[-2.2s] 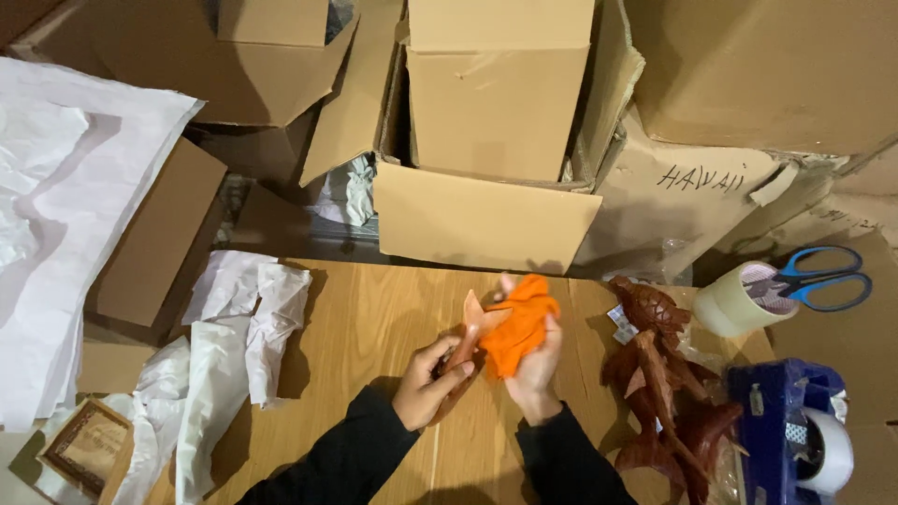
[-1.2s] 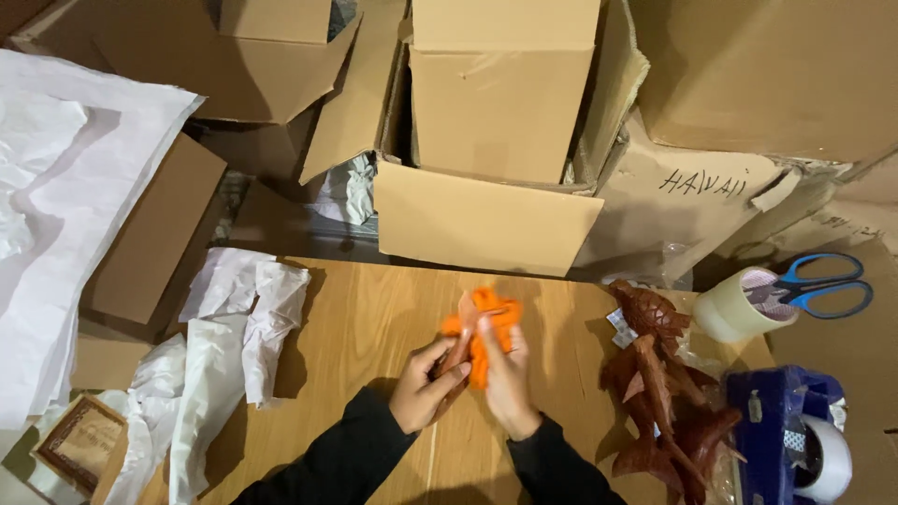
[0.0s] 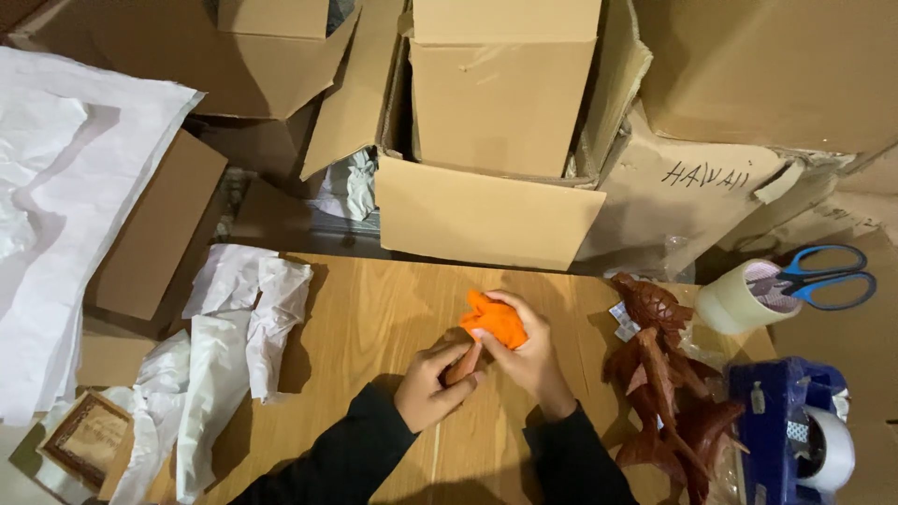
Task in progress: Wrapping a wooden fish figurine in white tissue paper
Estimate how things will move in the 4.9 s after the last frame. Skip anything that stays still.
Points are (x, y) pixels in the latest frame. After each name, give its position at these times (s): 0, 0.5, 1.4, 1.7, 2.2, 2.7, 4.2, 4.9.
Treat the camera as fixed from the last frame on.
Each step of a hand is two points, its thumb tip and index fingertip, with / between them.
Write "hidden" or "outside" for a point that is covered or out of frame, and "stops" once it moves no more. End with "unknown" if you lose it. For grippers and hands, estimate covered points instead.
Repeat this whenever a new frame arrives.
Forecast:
wooden fish figurine: (467, 361) (451, 344) (444, 357) (454, 362) (442, 372) hidden (462, 307) (436, 367)
orange cloth: (497, 320) (525, 312) (472, 340) (467, 328) (459, 335) (438, 339) (411, 358) (464, 312)
left hand: (479, 372)/(481, 353) (459, 343)/(467, 333) (433, 326)/(456, 328) (450, 338)/(445, 375) (441, 333)/(458, 339) (429, 325)/(451, 324) (434, 324)/(456, 325) (448, 331)/(460, 321)
right hand: (477, 328)/(487, 297) (568, 292)/(538, 270) (471, 347)/(479, 316) (460, 323)/(476, 285) (459, 339)/(448, 338) (407, 399)/(389, 367) (394, 420)/(368, 407) (452, 332)/(445, 313)

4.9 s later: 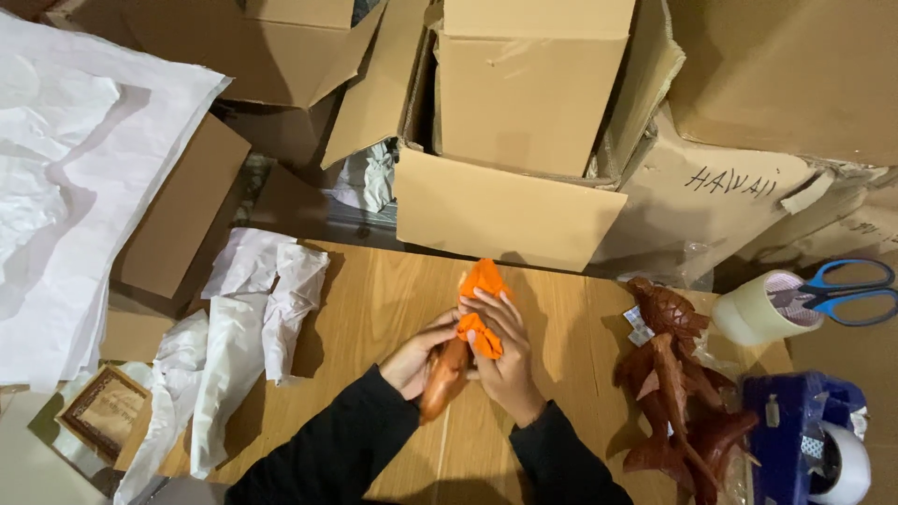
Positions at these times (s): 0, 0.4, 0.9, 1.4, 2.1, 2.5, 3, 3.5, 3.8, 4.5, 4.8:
wooden fish figurine: (450, 362) (419, 405) (445, 370) (440, 382) (423, 304) (406, 290) (430, 351) (443, 342) (438, 322) (431, 338) (402, 302)
orange cloth: (483, 309) (451, 329) (464, 324) (470, 309) (433, 335) (421, 329) (445, 323) (474, 340) (465, 329) (449, 312) (431, 320)
left hand: (464, 326)/(476, 317) (440, 309)/(466, 311) (448, 302)/(490, 308) (446, 311)/(486, 296) (403, 286)/(449, 288) (387, 283)/(428, 279) (414, 290)/(447, 289) (437, 300)/(469, 298) (422, 301)/(424, 291) (413, 296)/(427, 284) (389, 287)/(398, 263)
right hand: (469, 328)/(463, 308) (408, 397)/(401, 351) (458, 338)/(454, 292) (447, 347)/(444, 295) (424, 376)/(406, 338) (405, 394)/(389, 362) (442, 348)/(432, 319) (489, 318)/(481, 309) (472, 351)/(472, 320) (459, 328)/(462, 295) (434, 347)/(425, 329)

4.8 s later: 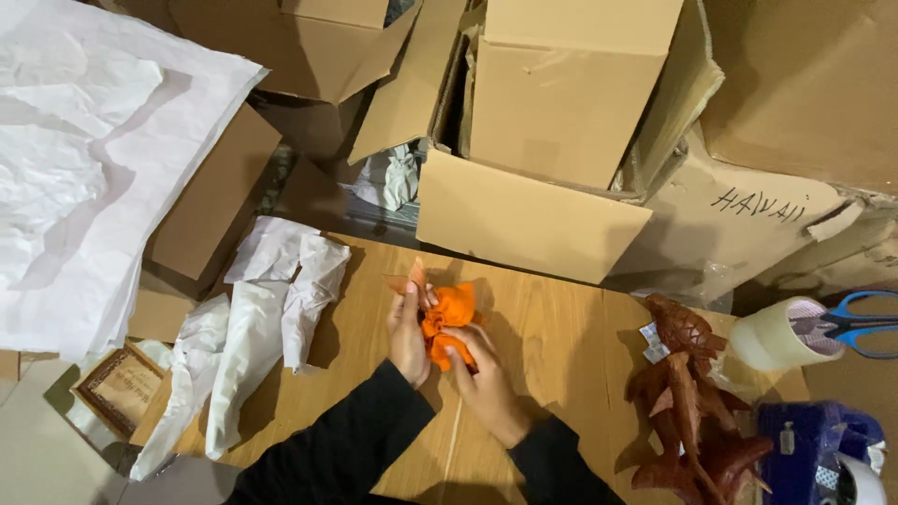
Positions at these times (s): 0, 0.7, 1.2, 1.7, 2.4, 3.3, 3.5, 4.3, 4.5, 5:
wooden fish figurine: (421, 302) (430, 304) (415, 297) (454, 324) (419, 308) (445, 313) (447, 313) (444, 320) (425, 292) (448, 288)
orange cloth: (450, 321) (464, 325) (454, 321) (492, 355) (455, 356) (470, 354) (468, 375) (509, 318) (458, 316) (453, 343)
left hand: (410, 285)/(419, 262) (427, 293)/(441, 298) (410, 287)/(425, 292) (437, 284)/(446, 290) (389, 277)/(406, 293) (424, 290)/(433, 277) (426, 293)/(422, 295) (430, 291)/(429, 292) (430, 304)/(463, 292) (461, 326)/(466, 319)
right hand: (451, 348)/(443, 330) (471, 333)/(467, 313) (457, 337)/(453, 321) (490, 323)/(479, 315) (468, 338)/(455, 324) (493, 338)/(479, 323) (499, 328)/(468, 319) (528, 340)/(506, 337) (456, 357)/(456, 362) (473, 355)/(464, 356)

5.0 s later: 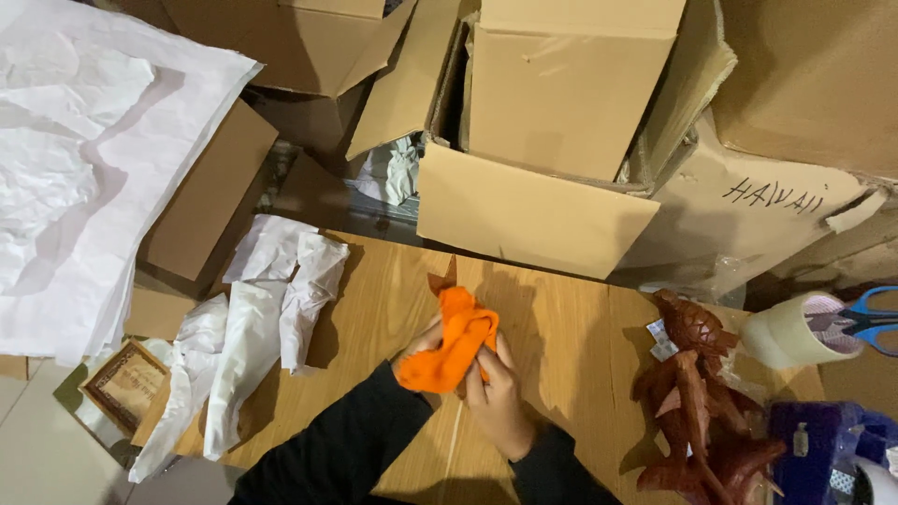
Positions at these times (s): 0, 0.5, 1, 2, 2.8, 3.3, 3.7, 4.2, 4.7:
wooden fish figurine: (448, 286) (439, 326) (445, 391) (441, 384) (455, 373) (453, 383) (444, 335) (435, 310) (453, 398)
orange cloth: (452, 344) (497, 324) (446, 337) (453, 323) (485, 301) (501, 299) (481, 319) (477, 322) (473, 344)
left hand: (461, 325)/(466, 317) (433, 282)/(452, 297) (465, 328)/(467, 331) (435, 306)/(483, 314) (443, 310)/(490, 361) (493, 344)/(489, 366) (433, 291)/(456, 313) (432, 289)/(450, 303) (473, 331)/(474, 343)
right hand: (473, 356)/(463, 357) (495, 358)/(481, 349) (464, 365)/(457, 341) (463, 354)/(453, 348) (483, 339)/(476, 323) (503, 331)/(506, 324) (443, 361)/(451, 312) (455, 360)/(449, 321) (452, 415)/(480, 328)

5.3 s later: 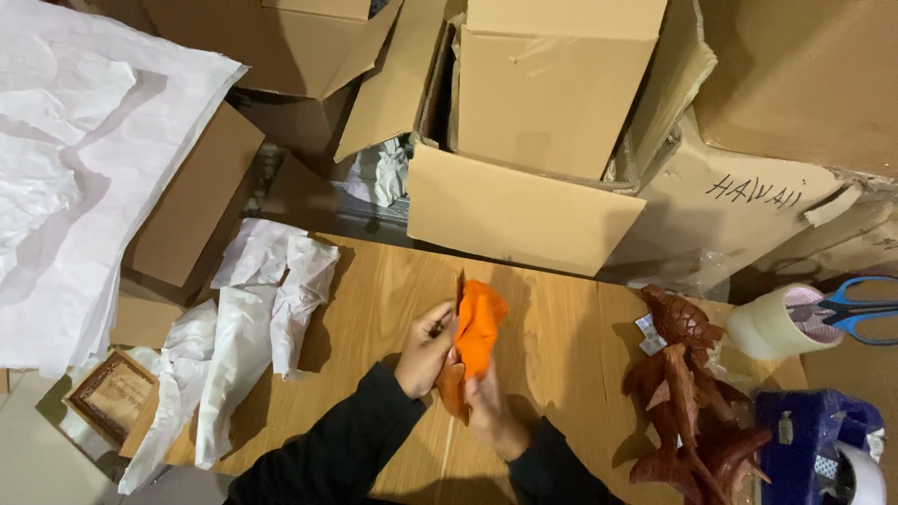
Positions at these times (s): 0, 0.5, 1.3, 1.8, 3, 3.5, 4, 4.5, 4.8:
wooden fish figurine: (455, 362) (440, 352) (422, 326) (406, 322) (459, 333) (457, 331) (463, 336) (458, 339) (447, 340)
orange cloth: (478, 325) (467, 325) (449, 323) (461, 334) (482, 331) (479, 328) (487, 332) (477, 323) (480, 324)
left hand: (462, 314)/(463, 318) (448, 303)/(461, 304) (418, 288)/(437, 279) (382, 269)/(403, 273) (457, 325)/(466, 331) (457, 325)/(470, 307) (463, 338)/(477, 327) (450, 311)/(467, 312) (429, 293)/(442, 313)
right hand: (473, 383)/(476, 343) (440, 388)/(454, 318) (433, 396)/(436, 325) (448, 378)/(451, 331) (476, 338)/(470, 339) (476, 340)/(471, 322) (482, 339)/(479, 322) (479, 330)/(472, 310) (466, 317)/(473, 303)

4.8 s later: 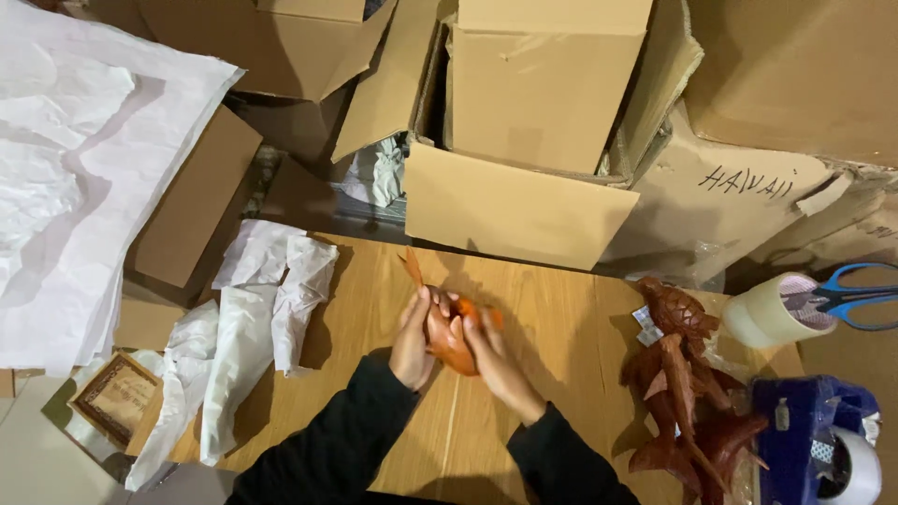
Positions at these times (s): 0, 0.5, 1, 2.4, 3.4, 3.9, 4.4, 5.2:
wooden fish figurine: (445, 334) (457, 304) (477, 319) (443, 329) (445, 329) (480, 358) (439, 324) (426, 319)
orange cloth: (477, 317) (479, 325) (495, 336) (456, 308) (475, 292) (547, 310) (502, 332) (466, 331)
left hand: (426, 288)/(439, 308) (453, 302)/(464, 284) (481, 332)/(484, 316) (417, 286)/(467, 305) (442, 302)/(459, 320) (493, 383)/(471, 367) (413, 303)/(453, 306) (408, 278)/(424, 291)
right hand: (463, 311)/(470, 297) (471, 326)/(479, 293) (493, 321)/(495, 304) (445, 349)/(437, 325) (449, 344)/(457, 299) (511, 371)/(542, 335) (445, 378)/(458, 331) (444, 354)/(449, 323)

